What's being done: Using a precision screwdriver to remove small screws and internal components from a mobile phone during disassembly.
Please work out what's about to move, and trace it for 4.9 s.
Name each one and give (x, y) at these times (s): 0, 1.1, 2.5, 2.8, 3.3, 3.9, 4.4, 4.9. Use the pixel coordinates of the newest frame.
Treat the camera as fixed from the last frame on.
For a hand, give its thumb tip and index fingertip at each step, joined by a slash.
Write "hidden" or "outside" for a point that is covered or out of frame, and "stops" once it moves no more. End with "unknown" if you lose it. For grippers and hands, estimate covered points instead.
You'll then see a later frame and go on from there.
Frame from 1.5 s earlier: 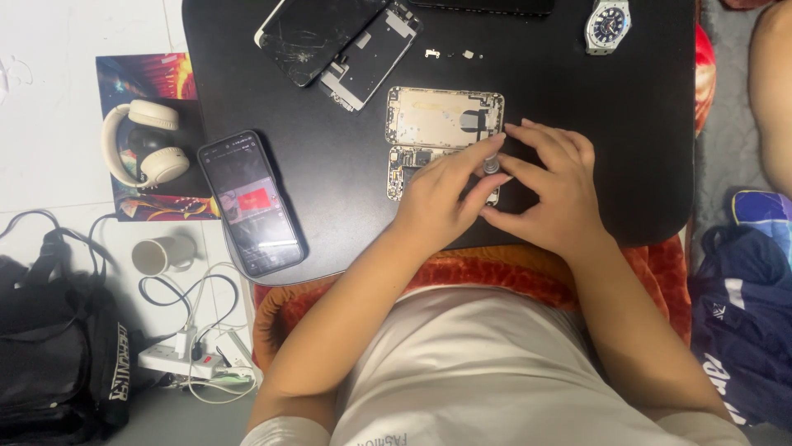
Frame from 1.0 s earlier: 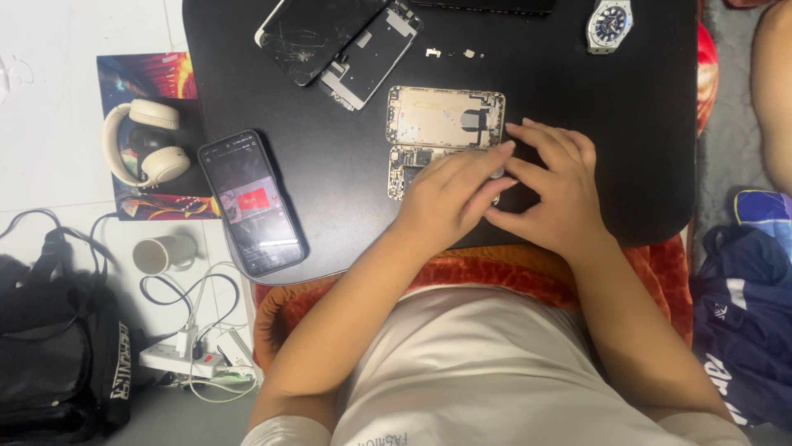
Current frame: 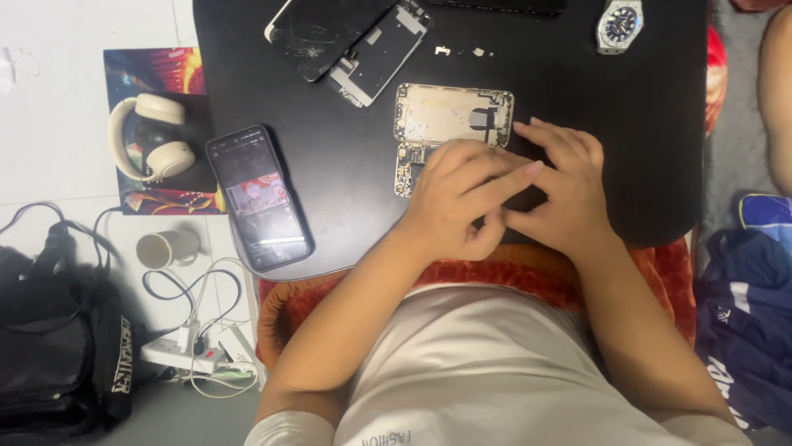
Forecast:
silver precision screwdriver: hidden (499, 161) (502, 165) (501, 165) (480, 150) (405, 123) (415, 125) (492, 156)
left hand: (497, 202)/(540, 171) (516, 172)/(508, 135) (518, 174)/(511, 137) (518, 174)/(510, 137) (499, 162)/(474, 121) (397, 121)/(358, 102) (433, 134)/(395, 99) (508, 167)/(496, 137)
right hand: (493, 201)/(499, 164) (484, 205)/(498, 159) (483, 205)/(500, 159) (483, 206)/(499, 158) (499, 187)/(505, 178) (466, 125)/(464, 131) (476, 199)/(490, 135) (484, 198)/(497, 147)

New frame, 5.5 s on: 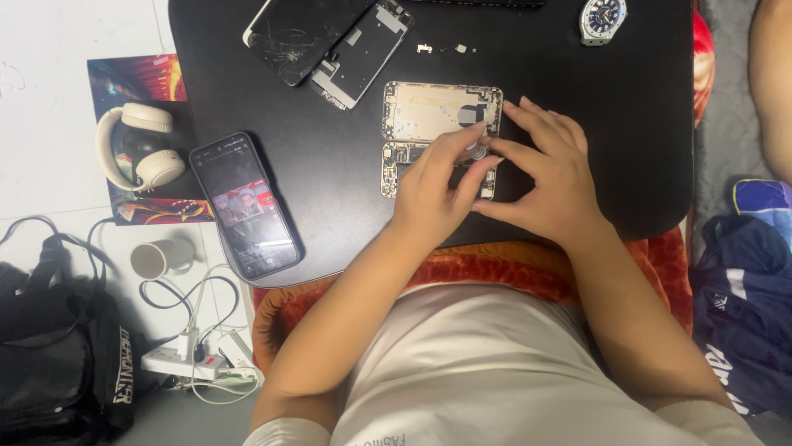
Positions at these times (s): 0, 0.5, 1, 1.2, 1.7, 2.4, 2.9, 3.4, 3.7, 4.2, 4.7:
silver precision screwdriver: (476, 151) (487, 144) (476, 139) (477, 137) (487, 146) (470, 141) (467, 137) (476, 145) stops
left hand: (492, 160)/(480, 130) (491, 145)/(502, 108) (487, 144)/(479, 103) (486, 146)/(476, 105) (486, 152)/(496, 117) (496, 145)/(471, 125) (488, 145)/(464, 118) (491, 153)/(476, 122) (486, 152)/(488, 115) (476, 168)/(484, 121) (472, 164)/(490, 118)
right hand: (471, 200)/(484, 143) (469, 206)/(488, 152) (467, 209)/(486, 145) (469, 214)/(488, 139) (476, 204)/(494, 159) stops

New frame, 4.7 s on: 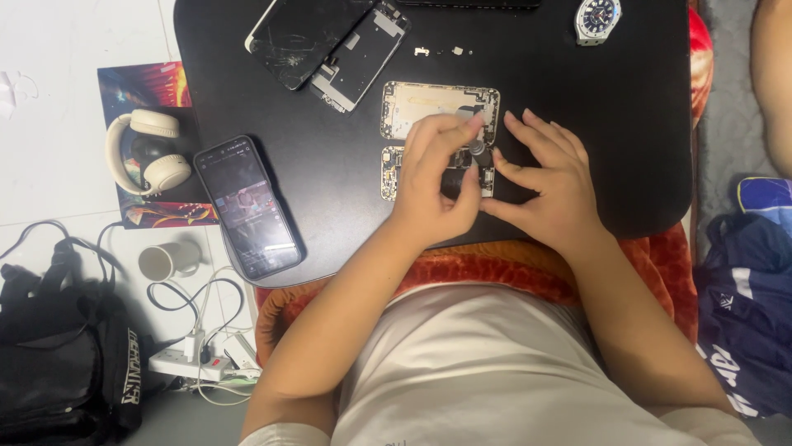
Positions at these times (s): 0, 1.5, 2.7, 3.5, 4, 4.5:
silver precision screwdriver: (475, 146) (459, 137) (461, 141) (461, 136) (461, 137) (455, 133)
left hand: (467, 164)/(483, 119) (481, 146)/(453, 118) (482, 148)/(460, 123) (481, 145)/(468, 115) (480, 150)/(460, 113) (467, 146)/(453, 104)

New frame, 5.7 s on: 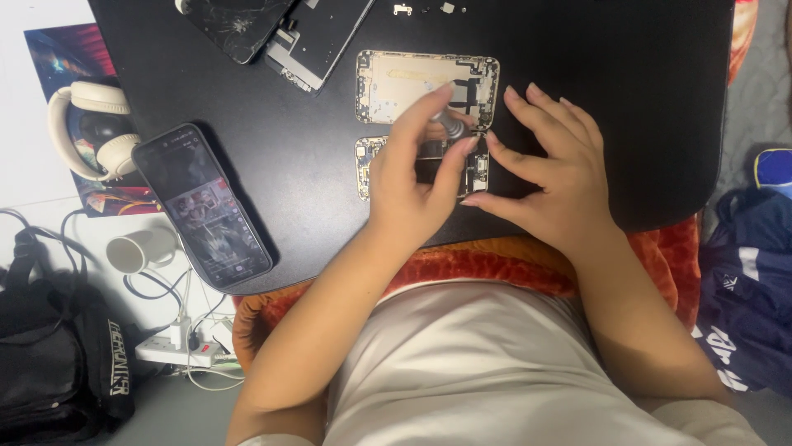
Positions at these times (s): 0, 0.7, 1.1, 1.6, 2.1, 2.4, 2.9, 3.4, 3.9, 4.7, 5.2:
silver precision screwdriver: (452, 124) (457, 125) (458, 126) (466, 135) (470, 159) (464, 155) (458, 155) (460, 158) (455, 161) (475, 153) (477, 151)
left hand: (466, 140)/(449, 94) (471, 143)/(460, 95) (471, 143)/(459, 96) (477, 148)/(470, 104) (471, 172)/(495, 152) (491, 171)/(486, 148) (490, 170)/(476, 147) (498, 175)/(484, 154) (491, 173)/(474, 166) (485, 166)/(479, 129) (480, 178)/(515, 136)
right hand: (465, 197)/(486, 145) (465, 199)/(486, 145) (464, 199)/(487, 145) (466, 198)/(487, 146) (470, 195)/(486, 149) (476, 182)/(487, 148) (476, 189)/(486, 150) (474, 194)/(486, 149) (472, 198)/(486, 151) (475, 197)/(487, 150) (475, 192)/(492, 154)

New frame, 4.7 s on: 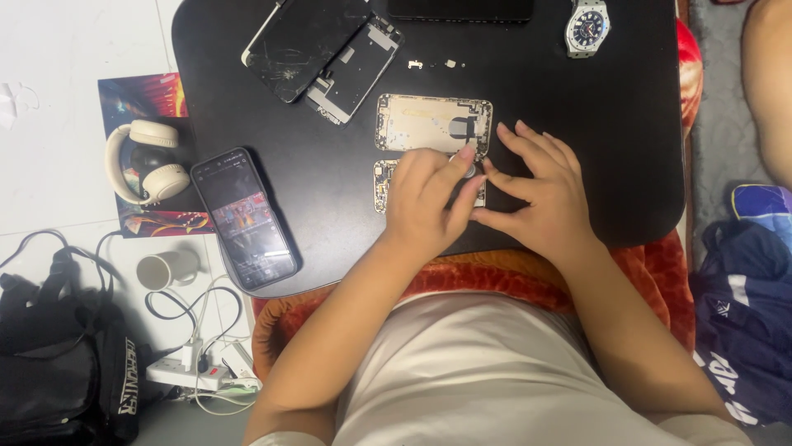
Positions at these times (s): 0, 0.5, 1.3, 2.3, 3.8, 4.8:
silver precision screwdriver: (469, 170) (470, 165) (468, 161) (465, 159) (466, 154) (455, 148)
left hand: (478, 180)/(472, 150) (473, 188)/(497, 151) (480, 169)/(474, 134) (478, 167)/(474, 131) (476, 165)/(475, 123) (473, 156)/(461, 122)

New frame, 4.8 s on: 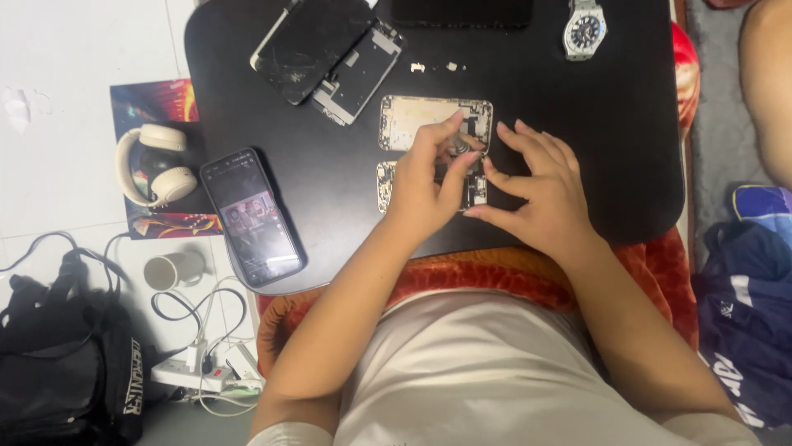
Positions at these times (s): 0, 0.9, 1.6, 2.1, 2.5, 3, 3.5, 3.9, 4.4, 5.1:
left hand: (474, 154)/(462, 120) (477, 156)/(462, 119) (481, 155)/(456, 116) (476, 153)/(446, 112) (479, 154)/(454, 115) (479, 175)/(488, 152) (468, 178)/(469, 175) (464, 171)/(464, 168) (473, 173)/(471, 168) (473, 172)/(469, 164)

